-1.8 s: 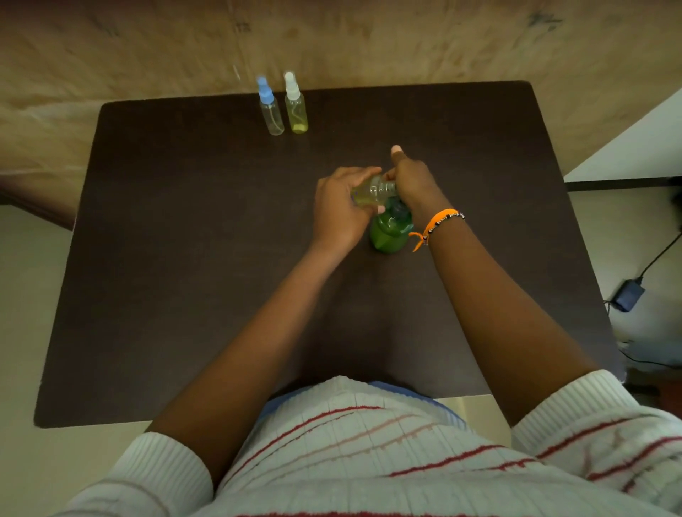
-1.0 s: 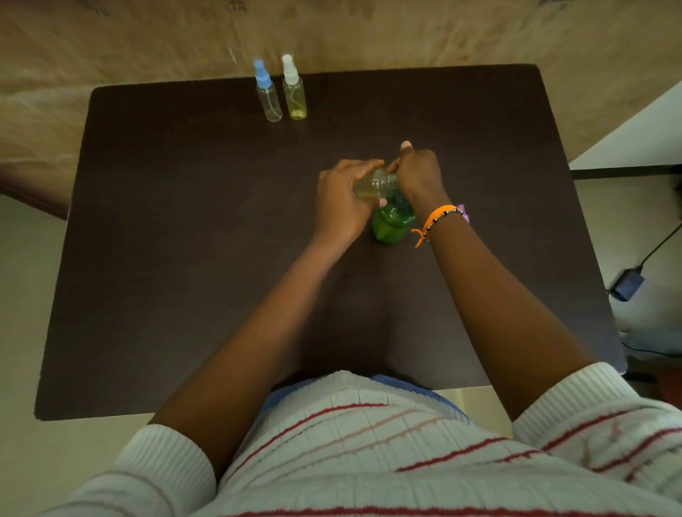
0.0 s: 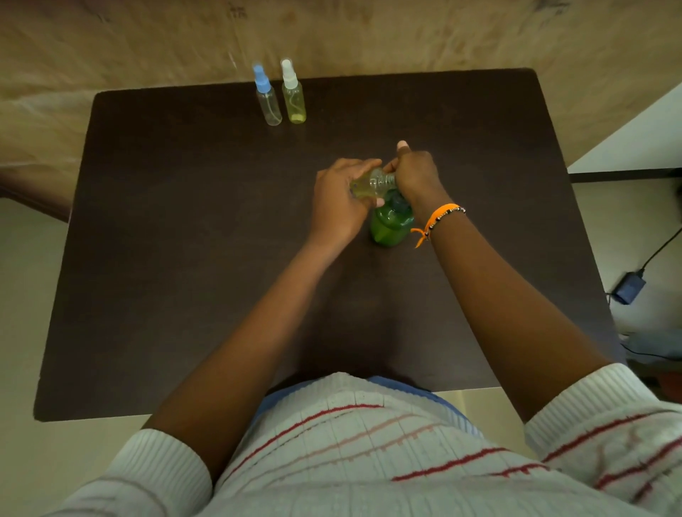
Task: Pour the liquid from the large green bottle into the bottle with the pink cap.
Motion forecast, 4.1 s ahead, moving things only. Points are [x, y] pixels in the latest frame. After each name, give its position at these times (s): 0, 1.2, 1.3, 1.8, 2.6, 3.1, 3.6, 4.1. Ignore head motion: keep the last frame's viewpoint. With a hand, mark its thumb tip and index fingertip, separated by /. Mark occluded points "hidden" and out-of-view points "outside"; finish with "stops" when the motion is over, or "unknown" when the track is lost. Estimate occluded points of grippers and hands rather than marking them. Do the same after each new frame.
right hand: [401, 142]/[381, 172] [400, 143]/[380, 173] [399, 145]/[381, 172] [401, 146]/[383, 173] [391, 141]/[381, 167] [388, 146]/[379, 171] [389, 144]/[383, 168] [389, 139]/[382, 167]

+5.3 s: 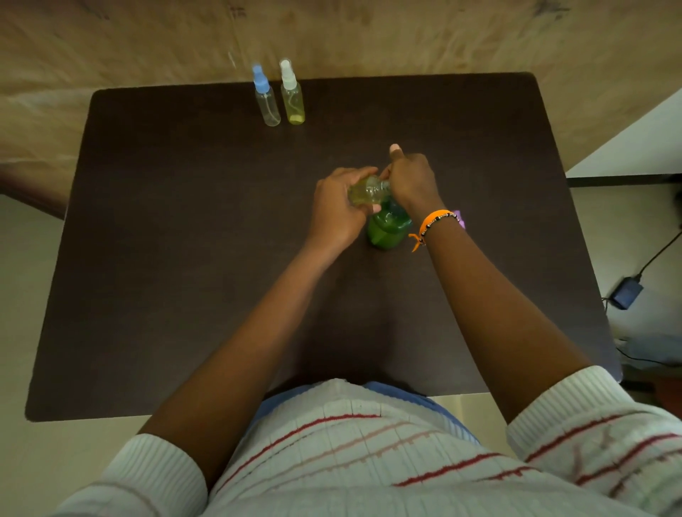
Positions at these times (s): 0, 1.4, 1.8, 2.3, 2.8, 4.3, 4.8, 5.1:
right hand: [391, 143]/[381, 170] [392, 150]/[371, 179] [392, 159]/[368, 185] [390, 164]/[370, 176] [393, 155]/[378, 171] [389, 148]/[381, 174] [387, 142]/[377, 175] [384, 133]/[378, 168]

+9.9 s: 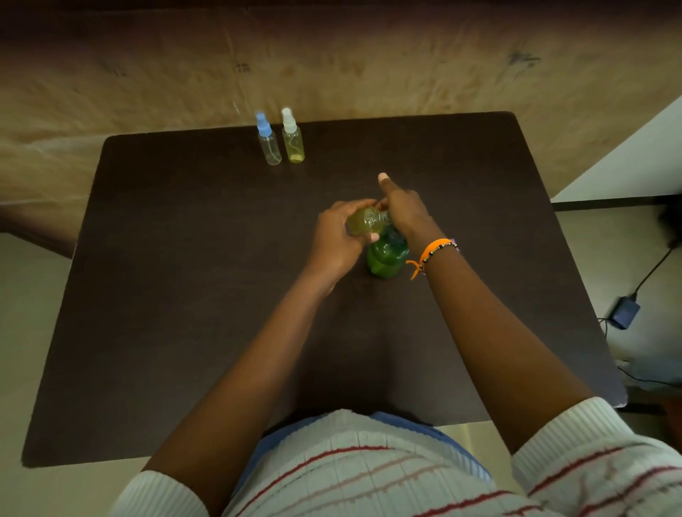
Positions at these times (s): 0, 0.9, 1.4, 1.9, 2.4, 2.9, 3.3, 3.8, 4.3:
right hand: [376, 173]/[371, 210] [378, 176]/[378, 206] [381, 178]/[385, 204] [382, 174]/[382, 205] [385, 170]/[384, 203] [384, 173]/[376, 209] [383, 171]/[385, 202] [386, 173]/[393, 200] [385, 168]/[383, 204]

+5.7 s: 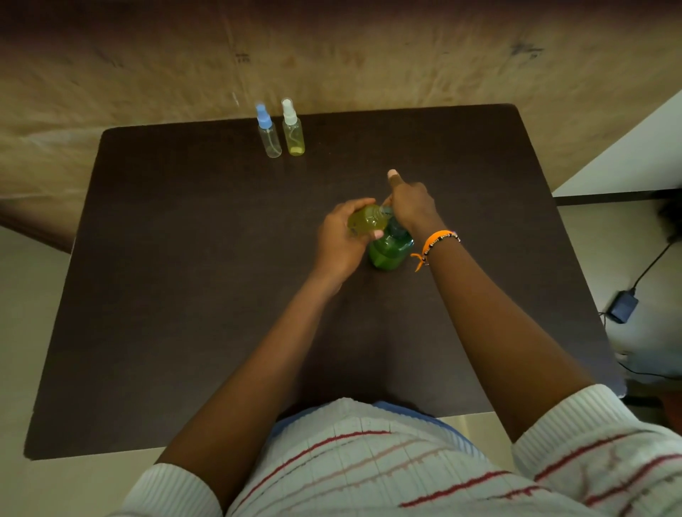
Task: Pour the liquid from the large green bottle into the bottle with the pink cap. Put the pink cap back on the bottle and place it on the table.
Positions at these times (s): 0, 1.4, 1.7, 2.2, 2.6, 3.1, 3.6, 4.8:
small clear bottle with purple label: [365, 221] [368, 219] [366, 221] [365, 226] [362, 233] [358, 233] [359, 216] [354, 195]
pink spray cap with tube: [454, 240] [454, 240] [454, 240] [454, 240] [454, 240] [451, 232] [468, 101] [372, 123]
left hand: [385, 236]/[376, 203] [387, 234]/[377, 201] [386, 234]/[378, 203] [377, 230]/[369, 206] [372, 233]/[361, 209] [367, 232]/[358, 208] [371, 212]/[363, 184] [366, 179]/[371, 141]
right hand: [390, 167]/[391, 194] [396, 170]/[400, 190] [398, 164]/[376, 207] [438, 191]/[423, 205] [472, 239]/[469, 242] [447, 232]/[447, 239] [451, 110]/[459, 94] [366, 146]/[352, 121]

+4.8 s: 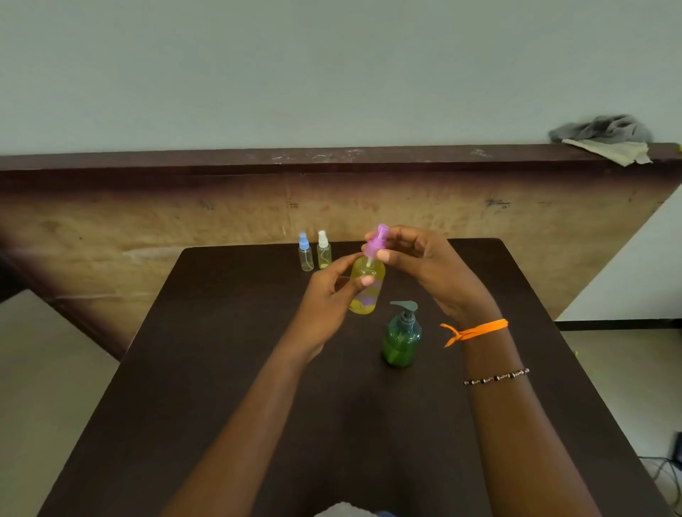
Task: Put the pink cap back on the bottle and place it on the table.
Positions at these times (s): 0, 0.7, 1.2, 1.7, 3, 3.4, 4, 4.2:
small clear bottle with purple label: [367, 286] [369, 274] [371, 284] [374, 285] [374, 262] [367, 247] [363, 253] [361, 248]
pink spray cap with tube: [377, 241] [377, 230] [379, 238] [379, 240] [384, 230] [372, 232] [365, 240] [365, 233]
left hand: [375, 275]/[378, 252] [380, 265]/[378, 238] [378, 275]/[381, 249] [384, 276]/[383, 248] [378, 271]/[359, 248] [347, 275]/[346, 265] [340, 281]/[341, 270] [339, 280]/[339, 268]
right hand: [375, 255]/[366, 240] [371, 238]/[369, 220] [363, 255]/[370, 223] [366, 254]/[371, 225] [374, 243]/[372, 234] [368, 242]/[367, 234] [361, 250]/[363, 239] [356, 233]/[365, 215]

